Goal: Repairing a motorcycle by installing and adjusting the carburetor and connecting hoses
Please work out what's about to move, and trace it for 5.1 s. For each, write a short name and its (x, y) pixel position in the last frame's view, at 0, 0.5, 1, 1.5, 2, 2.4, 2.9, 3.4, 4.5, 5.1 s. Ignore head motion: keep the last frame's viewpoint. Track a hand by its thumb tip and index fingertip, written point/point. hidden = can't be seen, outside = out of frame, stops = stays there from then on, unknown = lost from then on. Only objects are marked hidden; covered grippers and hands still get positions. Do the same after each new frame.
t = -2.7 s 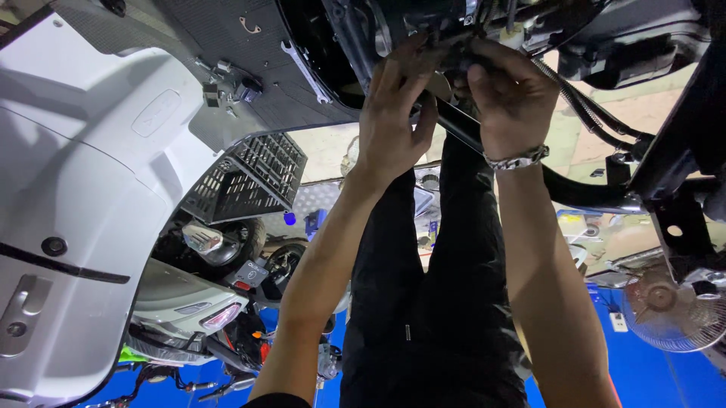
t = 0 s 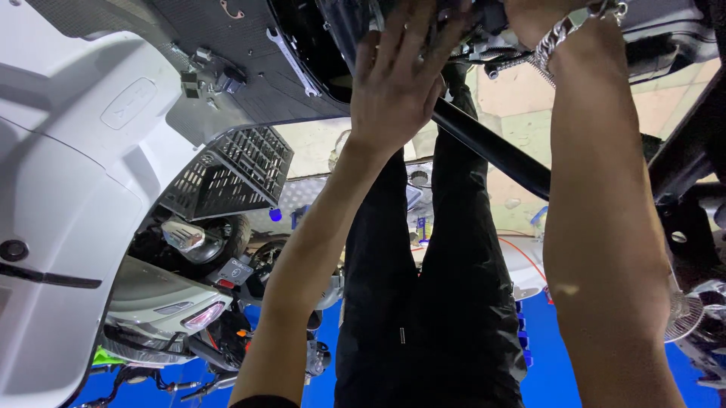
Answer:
black choke unit with cable: (490, 16) (516, 10) (545, 3) (480, 79) (481, 81) (513, 46) outside outside outside outside
left hand: (429, 61)/(462, 21) (461, 55)/(477, 24) (417, 82)/(427, 68) (327, 69)/(340, 50) (358, 102)/(371, 89) (364, 118)/(360, 93) outside outside outside outside

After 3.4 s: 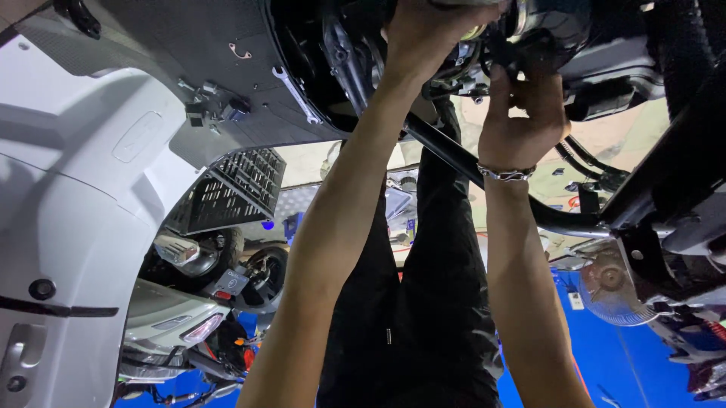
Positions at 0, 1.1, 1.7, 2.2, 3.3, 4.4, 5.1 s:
metal carburetor with brass cap: (465, 14) (453, 8) (449, 6) (444, 6) (446, 69) (425, 76) (429, 76)
black choke unit with cable: (506, 52) (469, 63) (463, 59) (463, 69) (487, 106) (463, 111) (460, 112)
left hand: (496, 6)/(494, 3) (476, 29)/(461, 13) (468, 28)/(452, 44) (445, 35)/outside (477, 96)/(434, 21) (433, 105)/(429, 31) (439, 107)/(424, 30)
right hand: (499, 66)/(515, 68) (454, 77)/(478, 61) (451, 80)/(480, 60) (488, 79)/(430, 73) (489, 110)/(473, 138) (463, 114)/(455, 140) (462, 111)/(460, 141)

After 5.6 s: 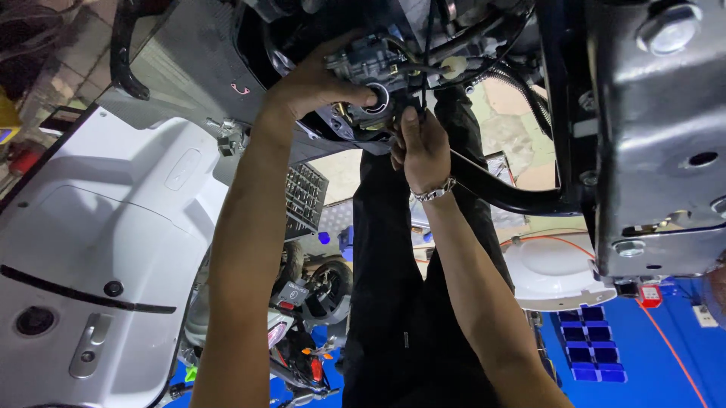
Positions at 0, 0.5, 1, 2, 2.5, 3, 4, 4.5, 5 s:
metal carburetor with brass cap: (366, 77) (366, 77) (353, 76) (366, 103) stops
black choke unit with cable: (408, 108) (404, 103) (385, 106) hidden hidden hidden hidden hidden hidden
blue-handled screwdriver: hidden hidden hidden hidden hidden hidden hidden (453, 221) (470, 307)
left hand: (371, 102)/(360, 34) (380, 93)/(341, 26) (371, 62)/(335, 13) (314, 152)/(279, 130) (290, 190)/(287, 187) (399, 377)/(394, 376) (462, 246)/(467, 243) (449, 220)/(449, 218) (463, 312)/(455, 305)
right hand: (409, 110)/(400, 127) (407, 105)/(396, 129) (394, 107)/(365, 121) (355, 150)/(348, 143) (373, 211)/(372, 198) (411, 314)/(408, 285) (491, 280)/(497, 272) (518, 270)/(522, 265) (465, 326)/(472, 312)

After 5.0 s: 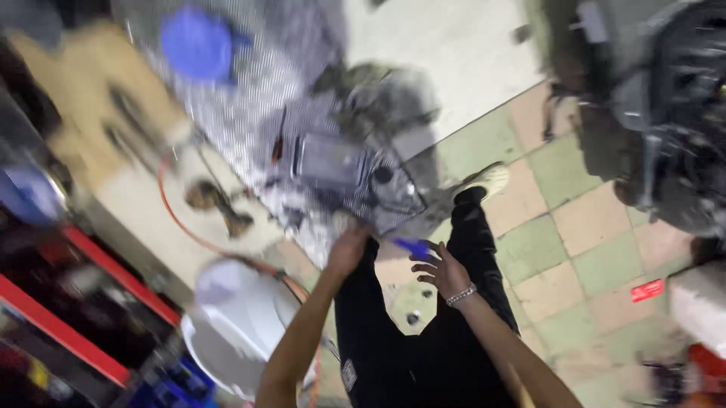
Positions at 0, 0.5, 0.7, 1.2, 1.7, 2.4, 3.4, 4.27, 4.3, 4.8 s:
blue-handled screwdriver: (399, 241) (653, 287) (705, 274) (693, 188) outside outside outside outside outside outside
left hand: (363, 241)/(371, 227) (685, 212)/(698, 198) outside outside outside outside outside outside outside outside
right hand: (438, 241)/(422, 244) (649, 257)/(631, 256) (721, 233)/(690, 256) (688, 166)/(671, 169) outside outside outside outside outside outside

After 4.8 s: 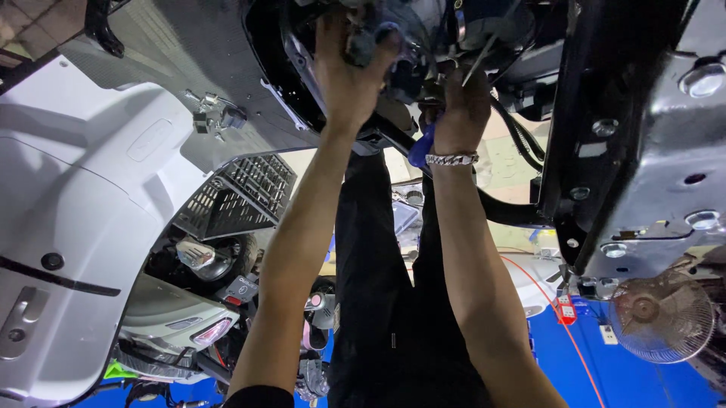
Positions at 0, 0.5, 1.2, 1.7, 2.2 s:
metal carburetor with brass cap: (383, 40) (407, 20) (408, 18) (424, 14) (436, 7)
blue-handled screwdriver: (458, 93) (464, 89) (456, 81) (454, 84) (461, 77)
small curved metal retaining plate: (449, 65) (458, 51) (443, 42) hidden hidden
left hand: (396, 40)/(354, 12) (428, 1)/outside outside (446, 7)/outside (453, 9)/outside
right hand: (455, 68)/(453, 64) (460, 65)/(455, 65) (446, 57)/(447, 56) (451, 59)/(454, 52) (454, 50)/(454, 55)

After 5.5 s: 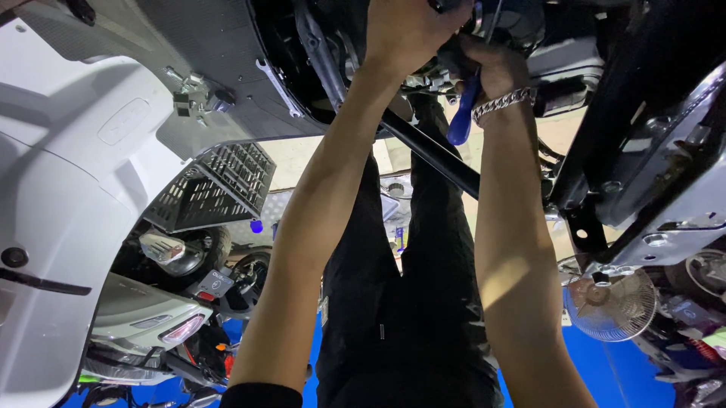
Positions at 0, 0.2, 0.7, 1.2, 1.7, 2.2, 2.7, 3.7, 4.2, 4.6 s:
metal carburetor with brass cap: hidden hidden hidden hidden outside (435, 2) outside (415, 17) stops
blue-handled screwdriver: (479, 66) (479, 67) (483, 65) (475, 69) (477, 106) (467, 114) (468, 118) (404, 176) (349, 192) (353, 192)
right hand: (461, 38)/(460, 43) (459, 38)/(463, 46) (458, 25)/(467, 49) (463, 36)/(456, 50) (464, 101)/(456, 105) (453, 120)/(453, 111) (453, 123)/(455, 116) (394, 219)/(412, 192) (364, 233)/(366, 207) (366, 232)/(369, 207)

